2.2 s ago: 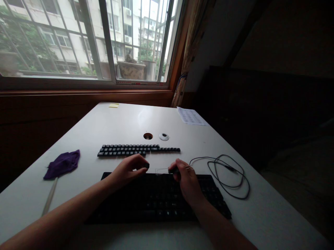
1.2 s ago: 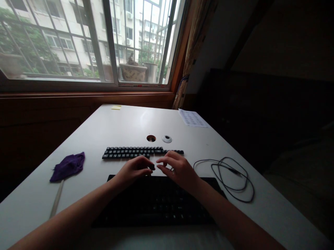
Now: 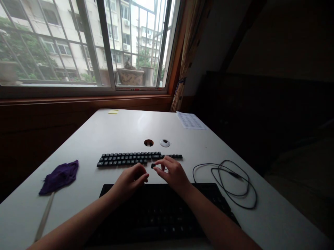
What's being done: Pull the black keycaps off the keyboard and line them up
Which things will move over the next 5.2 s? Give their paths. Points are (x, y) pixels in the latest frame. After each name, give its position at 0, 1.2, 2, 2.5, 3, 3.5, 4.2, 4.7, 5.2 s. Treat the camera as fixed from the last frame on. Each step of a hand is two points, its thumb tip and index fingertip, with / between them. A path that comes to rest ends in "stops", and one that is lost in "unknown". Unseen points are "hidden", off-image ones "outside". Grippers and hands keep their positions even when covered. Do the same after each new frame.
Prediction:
wire keycap puller: (166, 169) (164, 173) (160, 175) (158, 175) (159, 173) (156, 163) stops
left hand: (149, 176)/(146, 178) (145, 188)/(151, 190) stops
right hand: (156, 168)/(155, 165) (158, 170)/(154, 169) (159, 172)/(152, 164) (159, 173)/(151, 163) (158, 171)/(152, 159) stops

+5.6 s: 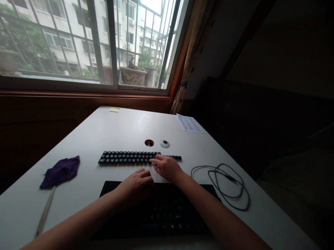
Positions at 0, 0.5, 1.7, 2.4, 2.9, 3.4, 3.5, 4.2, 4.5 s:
wire keycap puller: (157, 168) (157, 169) (188, 184) (188, 188) (183, 184) (184, 181) (184, 182) (172, 188) (169, 190)
left hand: (145, 187)/(153, 189) (146, 186)/(153, 189) (146, 185)/(152, 189) (147, 185)/(152, 189) (147, 185)/(153, 188) (147, 184)/(153, 189) (146, 185)/(153, 188) (153, 195)/(159, 187) (154, 193)/(158, 186)
right hand: (154, 165)/(150, 161) (154, 164)/(150, 160) (188, 167)/(182, 179) (182, 179)/(183, 191) (174, 178)/(177, 191) (179, 172)/(177, 188) (179, 173)/(177, 189) (172, 179)/(168, 186) (170, 181)/(165, 186)

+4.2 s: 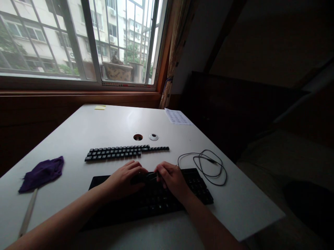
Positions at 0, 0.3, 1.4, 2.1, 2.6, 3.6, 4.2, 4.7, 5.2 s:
black keycap: (143, 178) (141, 178) (142, 175) (140, 171) (138, 165) (137, 166) (137, 168) (142, 176) (144, 179)
wire keycap puller: (158, 174) (156, 176) (159, 175) (163, 174) (168, 168) (167, 172) (166, 176) (163, 180) (159, 186)
left hand: (142, 184)/(147, 175) (142, 182)/(147, 175) (139, 179)/(143, 174) (138, 174)/(144, 169) (136, 168)/(142, 164) (137, 172)/(141, 165) (137, 171)/(139, 167) (139, 178)/(143, 176) (140, 180)/(144, 179)
right hand: (158, 166)/(155, 173) (156, 167)/(152, 173) (156, 173)/(148, 172) (164, 162)/(154, 171) (169, 161)/(160, 168) (164, 165)/(156, 170) (158, 169)/(153, 173) (150, 178)/(149, 176) (145, 184)/(145, 178)

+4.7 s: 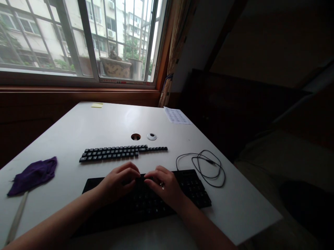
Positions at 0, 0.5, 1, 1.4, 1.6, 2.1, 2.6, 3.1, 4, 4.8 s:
wire keycap puller: (160, 183) (155, 189) (152, 187) (154, 185) (153, 186) (154, 191) (155, 191) (154, 190) (155, 191) (156, 185)
right hand: (147, 181)/(145, 179) (141, 187)/(141, 181) (145, 181)/(145, 177) (142, 182)/(148, 181) (141, 184)/(147, 184) (142, 186)/(143, 185) (145, 185)/(141, 176) (144, 186)/(142, 179) (144, 186)/(142, 177) (145, 180)/(144, 175)

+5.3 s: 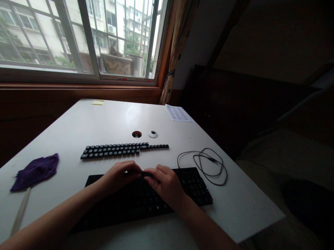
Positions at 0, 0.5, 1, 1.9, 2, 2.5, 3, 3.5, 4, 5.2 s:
black keycap: (143, 174) (143, 174) (144, 173) (144, 179) (144, 179) (143, 179) (144, 180) (143, 178) (144, 175) (146, 153)
wire keycap puller: (158, 183) (158, 183) (158, 181) (155, 184) (155, 184) (155, 185) (155, 186) (156, 185) (158, 182) (153, 154)
left hand: (139, 175)/(140, 174) (139, 175)/(139, 174) (140, 175)/(140, 174) (140, 178)/(144, 177) (140, 178)/(144, 178) (140, 177)/(142, 177) (141, 180)/(144, 179) (140, 178)/(145, 178) (140, 175)/(144, 175) (139, 179)/(145, 181)
right hand: (146, 178)/(145, 172) (147, 178)/(144, 171) (147, 177)/(146, 171) (141, 184)/(148, 182) (141, 185)/(148, 182) (146, 182)/(147, 182) (141, 186)/(149, 186) (144, 184)/(149, 182) (146, 180)/(146, 174) (147, 156)/(147, 152)

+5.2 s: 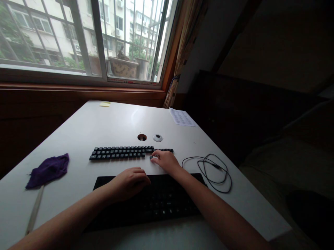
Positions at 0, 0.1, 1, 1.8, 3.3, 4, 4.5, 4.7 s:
wire keycap puller: (158, 158) (158, 158) (161, 162) (158, 161) (154, 159) (155, 166) (151, 164) (151, 163)

